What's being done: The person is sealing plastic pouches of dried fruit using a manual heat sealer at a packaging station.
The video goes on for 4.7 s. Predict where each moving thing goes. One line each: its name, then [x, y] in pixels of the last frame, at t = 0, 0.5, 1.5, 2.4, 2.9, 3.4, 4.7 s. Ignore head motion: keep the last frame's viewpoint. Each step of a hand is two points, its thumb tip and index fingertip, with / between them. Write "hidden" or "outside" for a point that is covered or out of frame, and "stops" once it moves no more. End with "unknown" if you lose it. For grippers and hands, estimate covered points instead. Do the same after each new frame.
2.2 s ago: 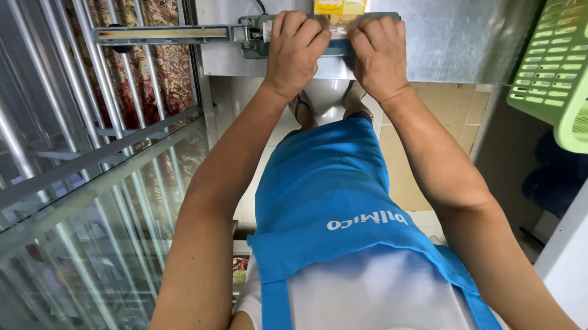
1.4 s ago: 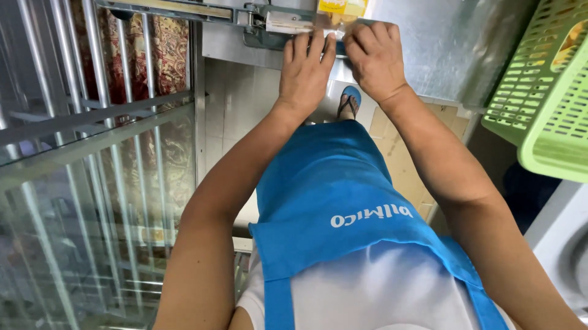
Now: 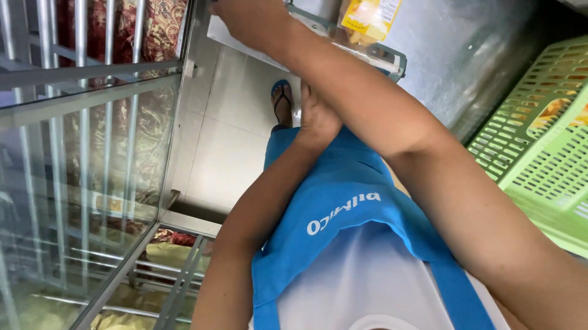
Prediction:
heat sealer lever arm: hidden [322, 32] [342, 45] stops
yellow-labeled dried fruit pouch: [367, 16] [355, 24] [369, 26] [370, 17] stops
left hand: [337, 96]/[337, 79] [322, 93]/[356, 61] [332, 98]/[357, 59] [334, 97]/[356, 60] [335, 97]/[357, 60] [336, 96]/[357, 61] [332, 99]/[357, 61]
right hand: [219, 2]/[226, 12] [332, 48]/[328, 26] [386, 33]/[393, 47] [390, 30]/[399, 46] [391, 32]/[399, 47] [392, 32]/[400, 48] [400, 35]/[405, 49]

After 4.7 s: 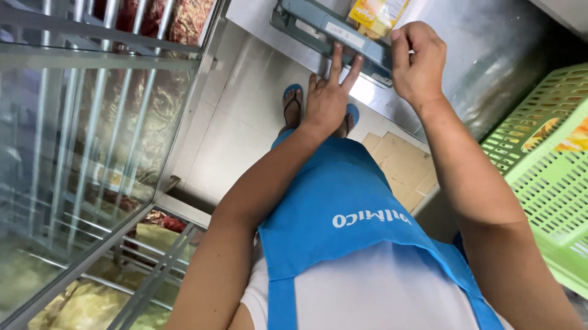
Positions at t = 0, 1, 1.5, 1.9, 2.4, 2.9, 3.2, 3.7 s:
heat sealer lever arm: [343, 34] outside outside stops
yellow-labeled dried fruit pouch: [379, 13] outside [375, 3] [375, 12] [377, 9] [378, 4] outside outside
left hand: [332, 93]/[359, 57] [330, 82]/[336, 83] [326, 69]/[345, 47] [336, 46]/[347, 33] outside outside outside outside
right hand: [398, 30]/[402, 45] outside [371, 33]/[368, 27] [359, 60]/[370, 46] [373, 54]/[377, 58] [374, 52]/[375, 45] [393, 47]/[390, 31] [386, 59]/[402, 35]

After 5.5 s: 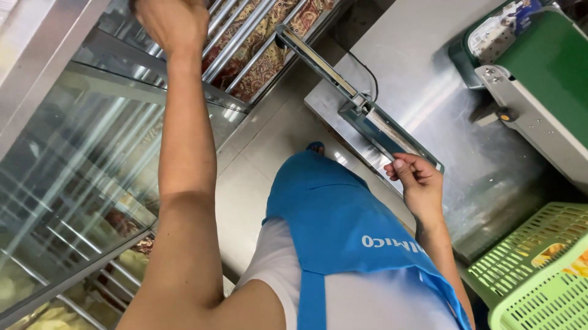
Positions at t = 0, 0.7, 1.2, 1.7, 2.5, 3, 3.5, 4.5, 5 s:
left hand: outside/[182, 1] [332, 92]/[332, 95] [467, 150]/[471, 150] outside outside outside outside outside outside
right hand: [397, 161]/[395, 155] outside outside outside outside outside outside outside outside

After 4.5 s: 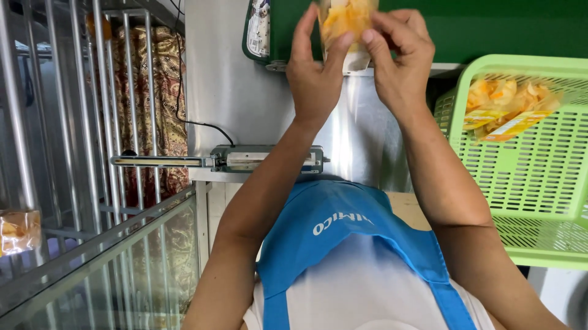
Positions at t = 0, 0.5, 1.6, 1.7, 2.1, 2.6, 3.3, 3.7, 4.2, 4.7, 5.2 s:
yellow-labeled dried fruit pouch: [347, 29] [352, 28] [358, 43] [359, 44] [354, 44] [350, 48] [352, 47] [358, 49] [353, 43] [351, 40] [354, 44]
left hand: [347, 36]/[320, 9] [343, 41]/[341, 32] [359, 32]/[356, 34] [359, 30]/[356, 32] [345, 24]/[345, 22] [338, 20]/[337, 21] [342, 20]/[340, 19] [354, 30]/[348, 26] [367, 43]/[358, 33] [347, 47]/[339, 38] [356, 43]/[352, 44]
right hand: [368, 29]/[369, 14] [361, 33]/[362, 28] [367, 34]/[391, 12] [367, 31]/[403, 5] [383, 41]/[385, 6] [365, 21]/[368, 15] [372, 25]/[386, 7] [375, 73]/[371, 48] [371, 35]/[375, 33] [368, 30]/[372, 28] [367, 40]/[373, 39]

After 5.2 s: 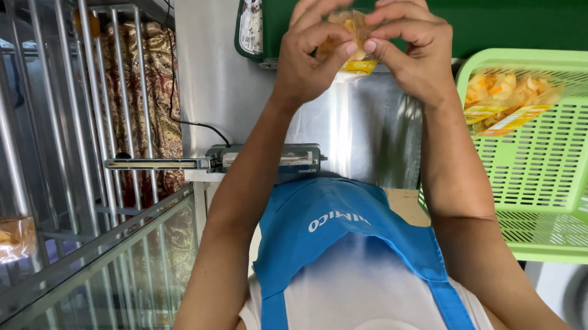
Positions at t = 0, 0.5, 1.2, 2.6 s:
left hand: [352, 43]/[348, 44] [346, 28]/[344, 15] [334, 18]/[340, 14] [336, 7]/[336, 7]
right hand: [363, 39]/[369, 38] [368, 22]/[374, 13] [375, 10]/[372, 10] [370, 13]/[368, 15]

